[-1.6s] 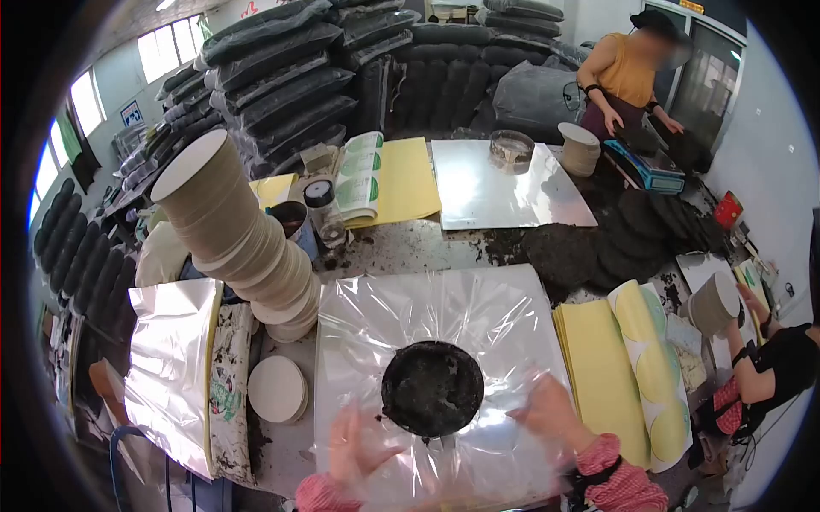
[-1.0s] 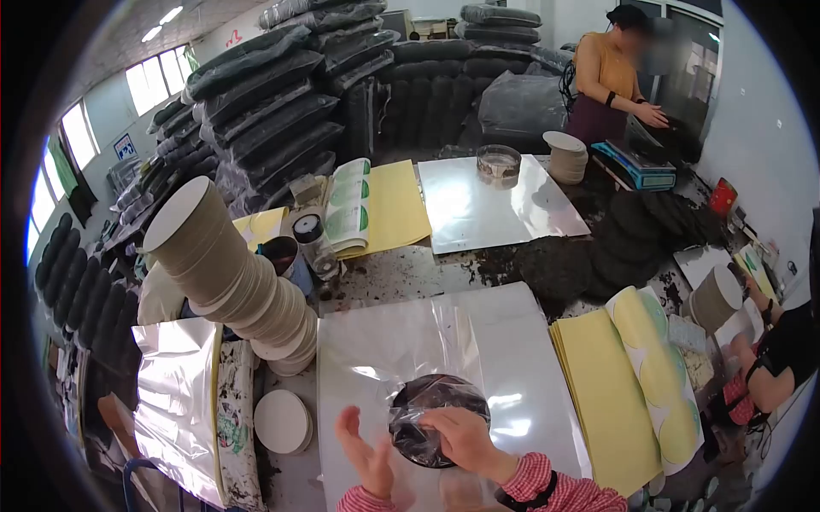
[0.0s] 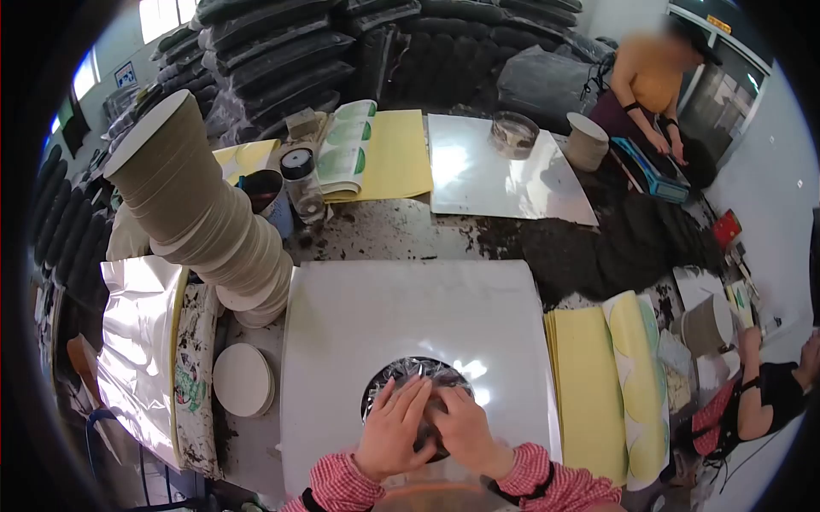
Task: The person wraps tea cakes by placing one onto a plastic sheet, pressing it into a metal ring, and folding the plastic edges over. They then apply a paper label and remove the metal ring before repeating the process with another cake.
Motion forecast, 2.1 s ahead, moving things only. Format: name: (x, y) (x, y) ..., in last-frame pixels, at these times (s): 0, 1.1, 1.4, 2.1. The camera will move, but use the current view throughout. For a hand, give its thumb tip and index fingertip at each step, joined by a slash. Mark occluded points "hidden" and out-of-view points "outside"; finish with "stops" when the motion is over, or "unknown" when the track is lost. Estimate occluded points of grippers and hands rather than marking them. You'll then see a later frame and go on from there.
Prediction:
clear plastic sheet: (418, 399) (434, 406) (439, 408) (417, 400)
round green paper label: hidden (657, 446) (653, 446) (422, 412)
left hand: (439, 437)/(430, 386) (437, 435)/(431, 383) (442, 435)/(436, 385) (439, 434)/(443, 399)
right hand: (438, 423)/(422, 407) (630, 462)/(641, 453) (644, 460)/(646, 457) (426, 461)/(442, 401)

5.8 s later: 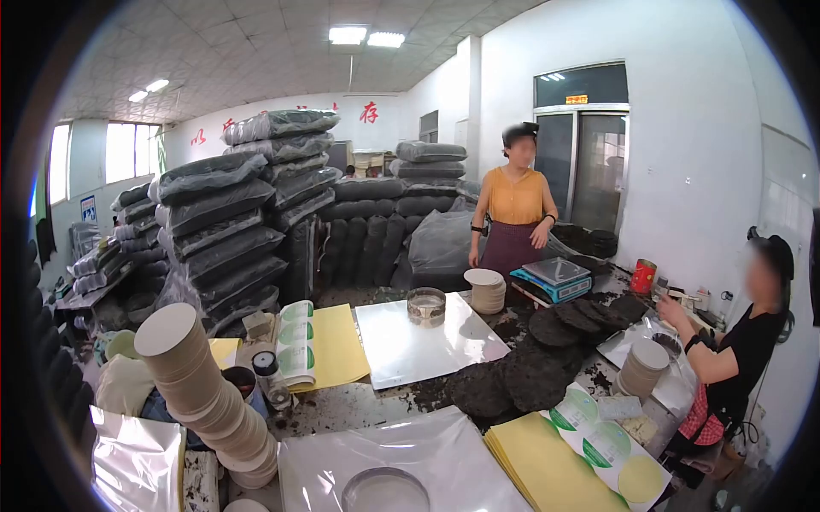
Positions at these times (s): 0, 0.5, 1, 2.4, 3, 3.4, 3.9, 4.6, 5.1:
clear plastic sheet: (388, 476) (388, 476) (388, 476) (388, 476) (388, 476) (388, 476) (388, 476) (388, 476) (402, 497)

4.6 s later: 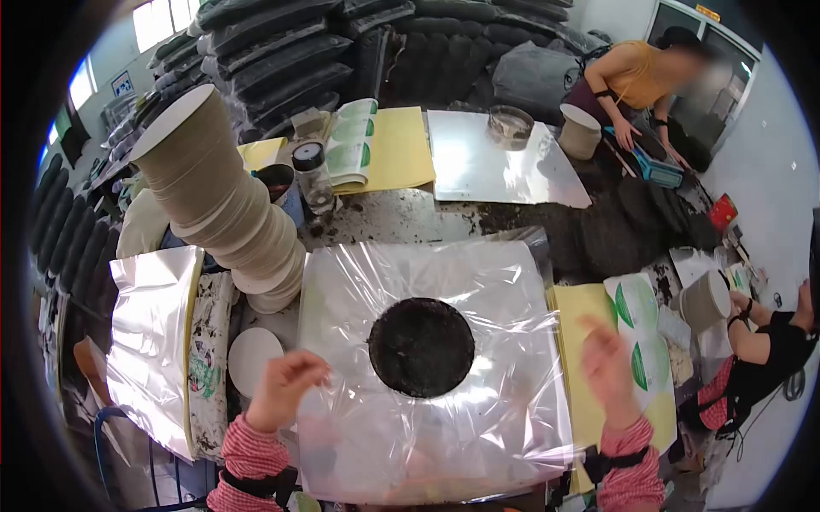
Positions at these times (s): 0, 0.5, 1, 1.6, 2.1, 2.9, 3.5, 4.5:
metal ring mold: (422, 348) (422, 348) (422, 348) (422, 348) (422, 348) (422, 348) (422, 348) (521, 396)
dark round tea cake: (422, 347) (422, 347) (422, 347) (434, 354) (434, 357) (433, 357) (432, 356) (418, 369)
clear plastic sheet: (427, 356) (441, 346) (433, 335) (435, 344) (443, 354) (441, 354) (433, 353) (414, 371)
round green paper label: (648, 364) (648, 364) (648, 364) (648, 364) (648, 364) (716, 346) (440, 354) (424, 362)
left hand: (320, 373)/(323, 372) (427, 384)/(403, 365) (454, 385)/(419, 310) (440, 364)/(438, 341) (460, 382)/(447, 336) (462, 376)/(443, 332) (464, 379)/(461, 341) (496, 418)/(507, 399)
right hand: (593, 346)/(585, 322) (478, 373)/(481, 330) (438, 370)/(436, 337) (441, 356)/(443, 353) (613, 372)/(618, 367) (707, 359)/(696, 347) (446, 361)/(448, 313) (400, 390)/(410, 336)

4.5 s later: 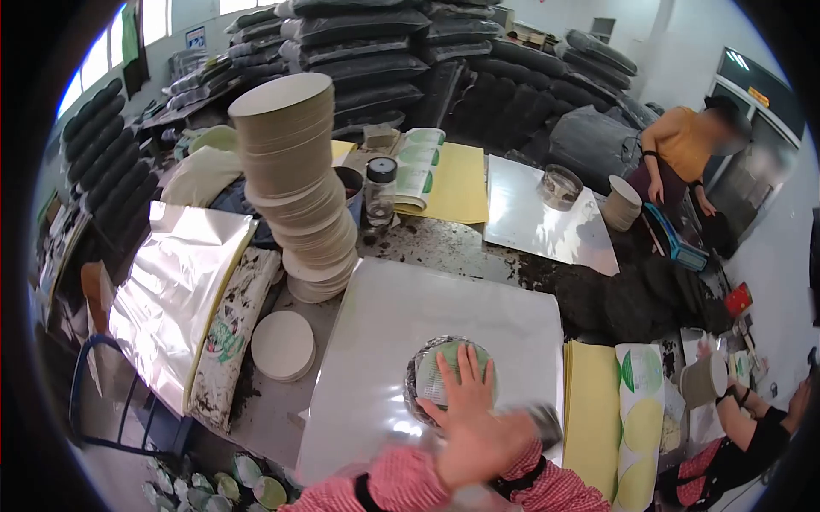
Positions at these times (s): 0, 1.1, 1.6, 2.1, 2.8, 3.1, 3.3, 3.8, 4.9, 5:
metal ring mold: (528, 429) (517, 473) (529, 487) (516, 480) (434, 412) (416, 476) (391, 452) (447, 382) stops
dark round tea cake: (450, 383) (389, 405) (387, 410) hidden hidden hidden hidden hidden hidden hidden
clear plastic sheet: (450, 383) (389, 405) (387, 410) hidden hidden hidden hidden hidden hidden hidden
round green paper label: (455, 379) (388, 407) (386, 413) hidden hidden hidden hidden hidden hidden hidden
dark round tea cake: hidden hidden hidden hidden hidden hidden hidden hidden (603, 283) (574, 294)
clear plastic sheet: hidden hidden hidden hidden (431, 392) (431, 390) (433, 392) (451, 371) (460, 380) (455, 379)
round cardboard disc: hidden (283, 344) (283, 344) (283, 344) (283, 344) (283, 344) (283, 344) hidden (441, 379) (436, 381)
left hand: (508, 439)/(522, 423) (364, 392)/(352, 384) (351, 387)/(347, 389) (275, 509)/(274, 502) (324, 475)/(322, 463) (333, 459)/(332, 455) (328, 440)/(333, 440) unknown
right hand: (422, 401)/(445, 354) (399, 415)/(432, 376) (406, 405)/(429, 371) (510, 509)/(486, 482) (451, 460)/(465, 436) outside/(451, 491) (416, 494)/(417, 459) unknown

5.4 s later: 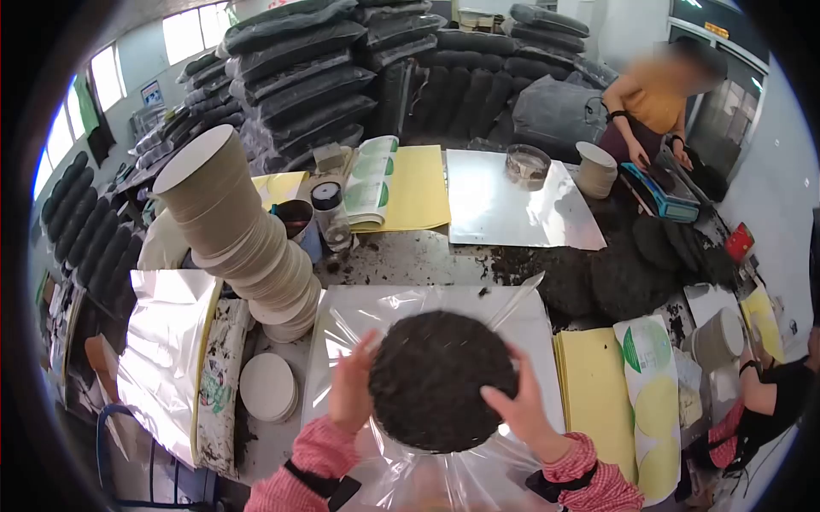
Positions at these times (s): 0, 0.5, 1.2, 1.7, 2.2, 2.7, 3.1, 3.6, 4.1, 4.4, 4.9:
dark round tea cake: (442, 380) (420, 396) (427, 409) (426, 402) (424, 409) (424, 409) (424, 409) (424, 409) (424, 409) (429, 415) (435, 415)
left hand: (388, 372)/(400, 350) (392, 395)/(391, 368) (401, 430)/(408, 383) (454, 448)/(445, 438) (423, 491)/(405, 445) outside/(407, 509) (433, 435)/(415, 413) (442, 419)/(420, 391) (424, 424)/(427, 389) (445, 435)/(444, 394) (447, 434)/(448, 395)
right hand: (485, 387)/(505, 343) (421, 402)/(426, 387) (406, 442)/(411, 382) (440, 378)/(441, 332) (499, 377)/(512, 351) (561, 401)/(570, 380) (465, 423)/(488, 377) (459, 397)/(457, 375) (434, 430)/(436, 417) (452, 434)/(446, 422) (617, 359)/(629, 354)

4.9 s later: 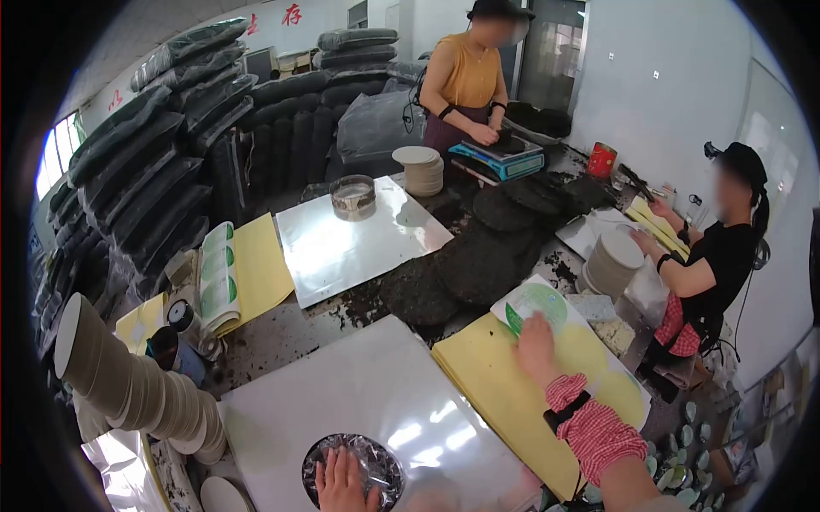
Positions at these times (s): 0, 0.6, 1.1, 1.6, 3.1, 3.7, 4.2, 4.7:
metal ring mold: (354, 476) (354, 476) (354, 476) (354, 476) outside outside (343, 463) (343, 463)
round green paper label: (536, 308) (496, 306) (346, 481) (332, 485) hidden hidden hidden hidden
label backing sheet: (580, 352) (569, 352) (558, 363) stops
clear plastic sheet: hidden hidden hidden hidden (339, 475) (339, 468) (338, 439) (338, 439)
left hand: (373, 487)/(352, 454) (376, 490)/(350, 457) (381, 493)/(368, 466) (317, 504)/(301, 487) outside outside outside/(237, 507) outside/(232, 505)
right hand: (509, 339)/(518, 328) (504, 324)/(504, 322) outside/(355, 472) outside/(307, 482) outside outside outside (469, 378)/(469, 369)

